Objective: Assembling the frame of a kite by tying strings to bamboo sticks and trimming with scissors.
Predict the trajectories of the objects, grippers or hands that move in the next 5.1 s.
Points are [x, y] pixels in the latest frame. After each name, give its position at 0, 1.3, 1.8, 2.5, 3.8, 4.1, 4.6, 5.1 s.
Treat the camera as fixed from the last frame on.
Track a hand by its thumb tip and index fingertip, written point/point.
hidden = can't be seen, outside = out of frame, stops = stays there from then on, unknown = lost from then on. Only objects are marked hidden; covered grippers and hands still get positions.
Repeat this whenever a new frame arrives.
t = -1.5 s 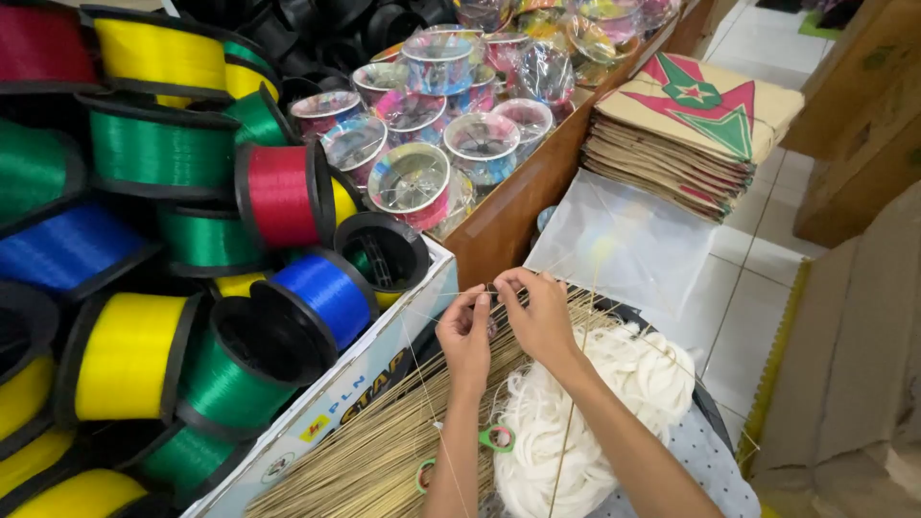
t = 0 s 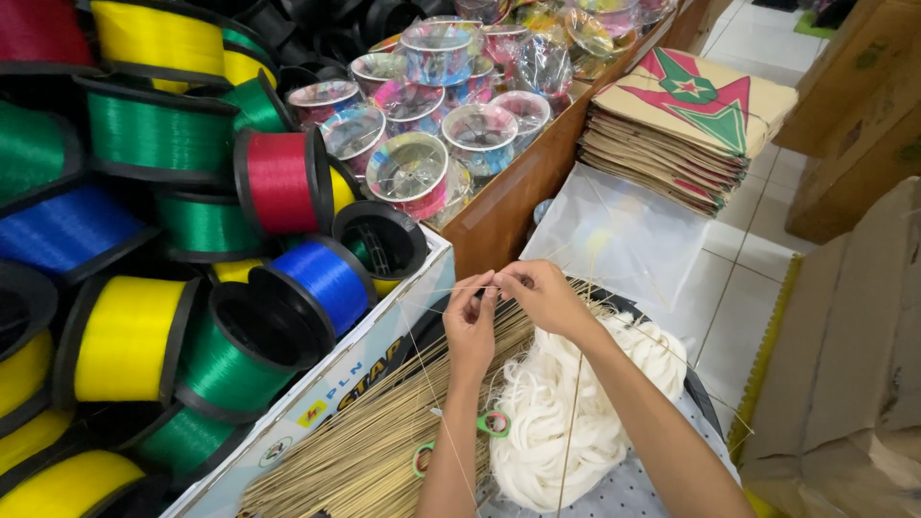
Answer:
thin white string: [492, 283] [490, 286] [486, 284] [472, 295] [480, 286] [478, 283] [470, 273] [465, 270]
left hand: [492, 290]/[495, 274] [486, 290]/[493, 291] [470, 293]/[473, 293] [451, 300]/[472, 289] [474, 287]/[477, 285] stops
right hand: [499, 279]/[491, 289] [506, 299]/[488, 274] [505, 285]/[501, 286] [473, 301]/[474, 297] [499, 274]/[479, 266] [491, 282]/[474, 243] [472, 246]/[453, 207] [446, 220]/[422, 174]

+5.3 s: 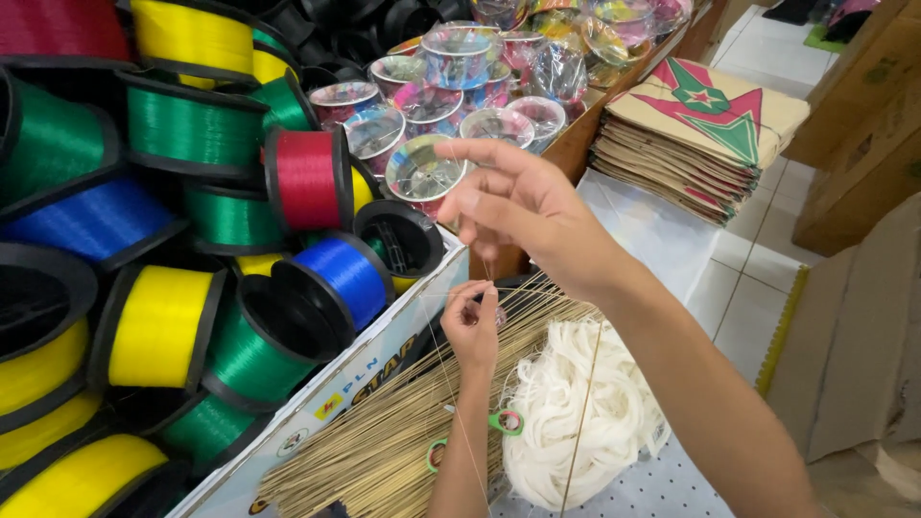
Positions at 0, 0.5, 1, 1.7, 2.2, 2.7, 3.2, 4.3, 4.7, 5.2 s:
thin white string: [488, 265] [497, 252] [535, 255] [492, 293] [550, 247] [495, 281] [488, 281] [481, 280] stops
left hand: [494, 288]/[493, 284] [494, 286]/[494, 284] [494, 285]/[486, 279] [494, 283]/[486, 275] [494, 284]/[487, 279] [500, 289]/[488, 278] [495, 286]/[486, 288] [490, 283]/[458, 290] [490, 284]/[469, 273] [501, 288]/[480, 272]
right hand: [465, 198]/[435, 146] [490, 118]/[450, 47] [615, 182]/[625, 168] [494, 306]/[497, 312] [656, 176]/[652, 170] [502, 270]/[477, 250] [491, 279]/[482, 283] [486, 277]/[472, 276] [497, 267]/[482, 271] [471, 272]/[461, 278]

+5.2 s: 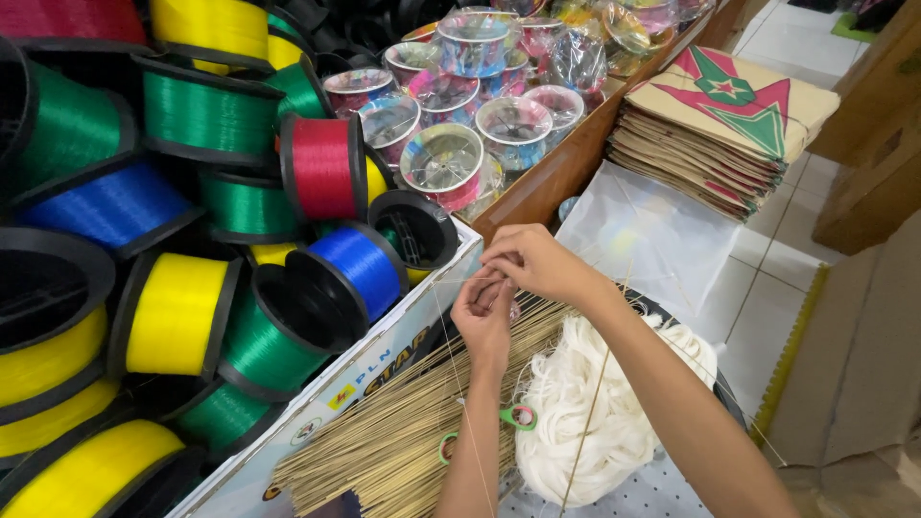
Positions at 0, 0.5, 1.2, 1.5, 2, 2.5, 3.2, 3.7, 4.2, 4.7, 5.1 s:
bamboo cross kite frame: [609, 342] [607, 341] [596, 334] [590, 330] [587, 328] [567, 334] [557, 351] [546, 355] [543, 359] [535, 359] [532, 362]
thin white string: [495, 269] [497, 270] [515, 266] [536, 262] [537, 269] [553, 272] [543, 271] [555, 269] [580, 268] [572, 268] [560, 277]
left hand: [518, 281]/[496, 265] [510, 280]/[485, 265] [493, 276]/[470, 272] [483, 279]/[465, 273] [480, 281]/[463, 278] [562, 315]/[544, 275] [554, 303]/[542, 280] [551, 308]/[541, 271] [547, 307]/[538, 270] [535, 289]/[532, 269] [527, 286]/[525, 274]
right hand: [489, 265]/[478, 270] [501, 263]/[495, 263] [540, 262]/[538, 263] [589, 250]/[587, 251] [594, 258]/[590, 255] [568, 271]/[564, 269] [548, 288]/[538, 283] [563, 269]/[558, 266] [621, 251]/[615, 251] [612, 259]/[607, 260] [597, 280]/[590, 277]

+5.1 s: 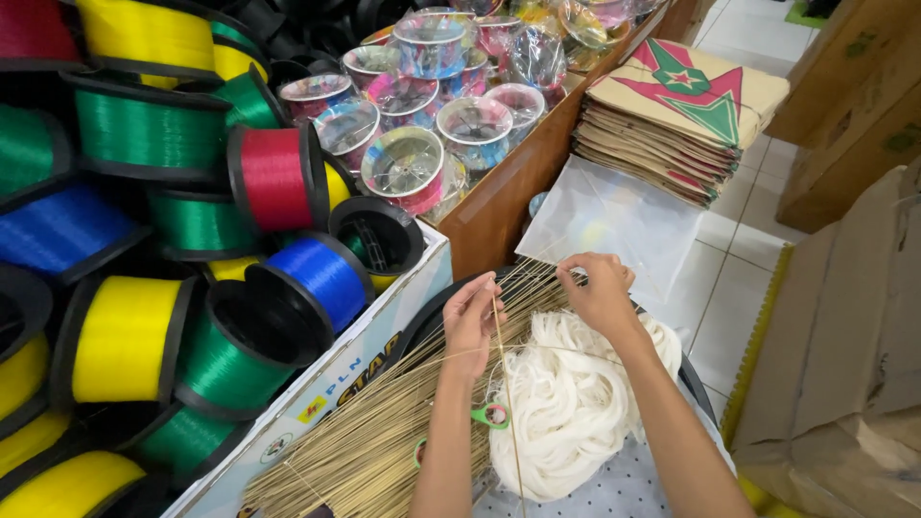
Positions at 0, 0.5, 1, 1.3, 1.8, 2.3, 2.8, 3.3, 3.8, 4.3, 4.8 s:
thin white string: [527, 273] [492, 277] [507, 278] [507, 279] [507, 278] [505, 280] [500, 277] stops
left hand: [494, 284]/[492, 273] [491, 285]/[489, 273] [509, 295]/[503, 276] [508, 294]/[505, 279] [509, 290]/[507, 281] [508, 293]/[508, 283] [507, 292]/[505, 280] [500, 289]/[498, 277] [506, 290]/[506, 280] [499, 286]/[497, 274] [497, 287]/[495, 272]
right hand: [563, 274]/[556, 272] [497, 285]/[489, 265] [514, 277]/[511, 274] [510, 278]/[508, 275] [509, 277]/[506, 278] [503, 277]/[500, 276] [488, 275]/[496, 279] [505, 276]/[508, 280] [491, 272]/[503, 272] [498, 273]/[506, 283] [505, 271]/[506, 275]

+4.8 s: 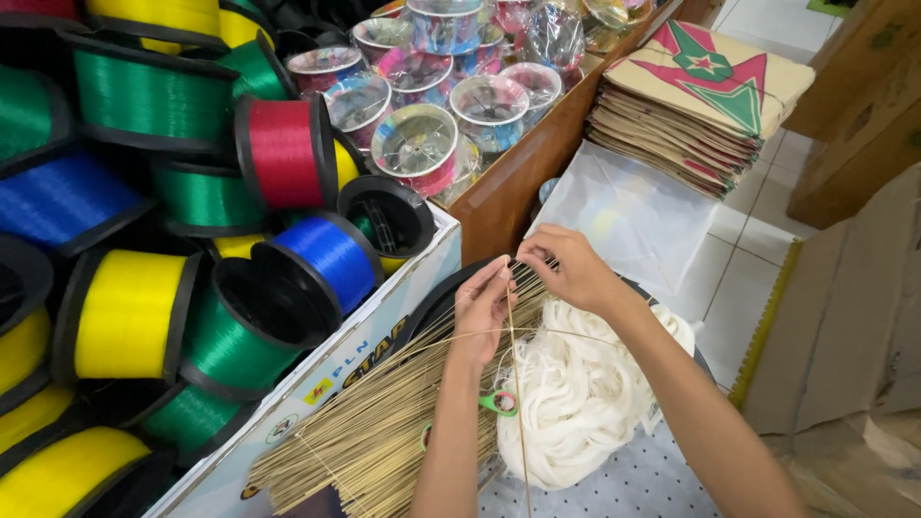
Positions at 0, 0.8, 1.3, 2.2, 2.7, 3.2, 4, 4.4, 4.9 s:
right hand: [519, 258]/[520, 262] [512, 263]/[507, 260] [524, 272]/[527, 280] [511, 263]/[514, 243] [515, 261]/[514, 244] [515, 266]/[498, 262] [515, 273]/[500, 268] [528, 261]/[520, 260] [537, 263]/[533, 265]

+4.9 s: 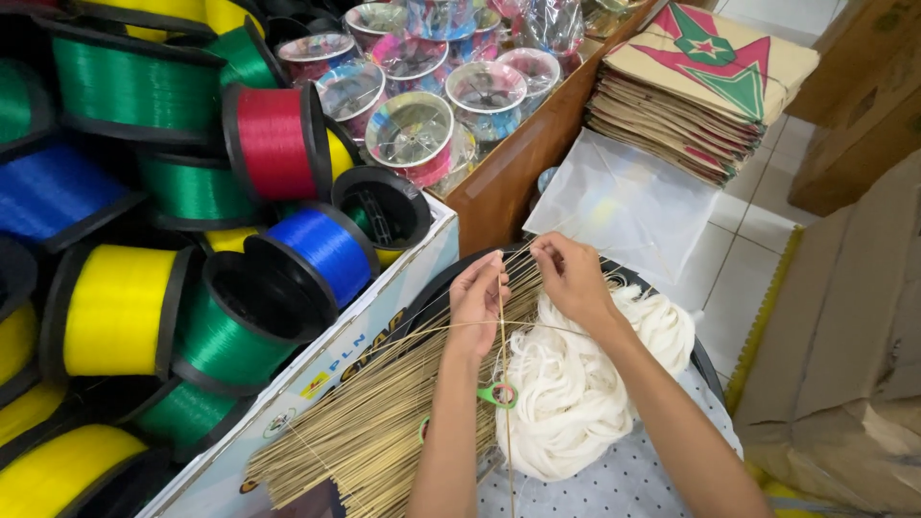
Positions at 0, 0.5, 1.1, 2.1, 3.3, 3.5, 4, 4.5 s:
right hand: [536, 255]/[531, 256] [552, 243]/[546, 245] [559, 243]/[551, 244] [546, 270]/[543, 279] [519, 247]/[519, 234] [520, 249]/[524, 238] [521, 258]/[520, 240] [526, 255]/[528, 250]

